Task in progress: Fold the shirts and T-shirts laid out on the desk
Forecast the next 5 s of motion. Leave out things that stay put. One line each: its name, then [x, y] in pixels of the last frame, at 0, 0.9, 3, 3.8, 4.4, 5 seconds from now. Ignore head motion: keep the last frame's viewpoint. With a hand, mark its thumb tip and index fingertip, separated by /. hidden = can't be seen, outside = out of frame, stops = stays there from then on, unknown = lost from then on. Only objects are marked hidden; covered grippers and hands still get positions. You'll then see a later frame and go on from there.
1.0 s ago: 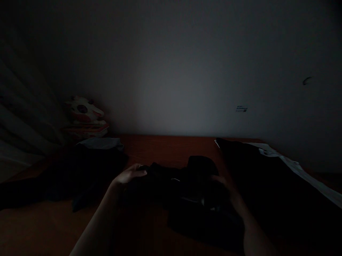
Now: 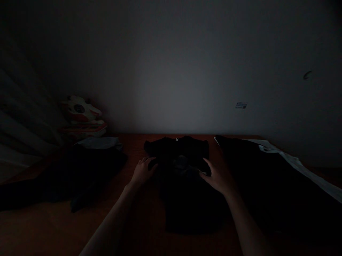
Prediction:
black T-shirt with patterned chest panel: [183, 182] [181, 180] [174, 181] [172, 187] [174, 186] [173, 184]
left hand: [156, 164]/[156, 159] [162, 173]/[158, 157] [118, 185]/[110, 197] [154, 169]/[155, 164] [157, 167]/[155, 162] [151, 163]/[150, 158]
right hand: [200, 171]/[202, 158] [192, 183]/[196, 160] [232, 187]/[224, 184] [198, 167]/[195, 168] [217, 155]/[223, 150] [194, 164]/[197, 160]

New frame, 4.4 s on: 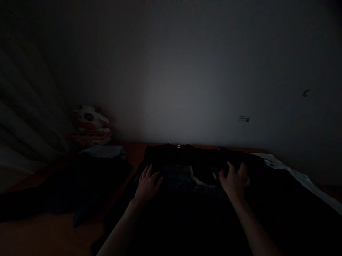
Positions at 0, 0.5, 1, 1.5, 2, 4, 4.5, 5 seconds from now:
black T-shirt with patterned chest panel: [179, 201] [177, 198] [172, 199] [173, 204] [179, 207] [173, 213] [175, 215] [176, 213]
left hand: [161, 179]/[159, 173] [155, 174]/[154, 168] [124, 155]/[123, 149] [152, 180]/[152, 175] outside/[121, 232] [192, 192]/[194, 194] [190, 184]/[189, 179] [187, 178]/[184, 174]
right hand: [223, 169]/[229, 163] [199, 177]/[202, 173] [201, 177]/[201, 173] [198, 178]/[201, 173] [244, 254]/[234, 233] [241, 174]/[242, 175] [214, 195]/[211, 184] [217, 199]/[209, 192]

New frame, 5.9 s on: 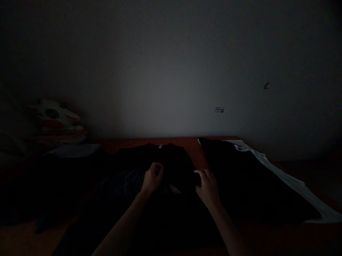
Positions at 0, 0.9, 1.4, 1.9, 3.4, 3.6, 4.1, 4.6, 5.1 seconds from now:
black T-shirt with patterned chest panel: [155, 201] [151, 203] [152, 203] [151, 202] [153, 199] [151, 199] [149, 198] [148, 199] [154, 197]
left hand: [162, 168]/[162, 168] [163, 170]/[163, 168] [163, 168]/[163, 168] [169, 177]/[173, 173] [131, 159]/[131, 157] [107, 162]/[104, 158] [96, 166]/[95, 166] [99, 152]/[99, 153] [140, 184]/[140, 175]
right hand: [202, 185]/[194, 173] [190, 194]/[197, 206] [187, 192]/[184, 189] [185, 173]/[185, 179] [171, 159]/[174, 161] [171, 159]/[173, 161] [170, 160]/[171, 162] stops

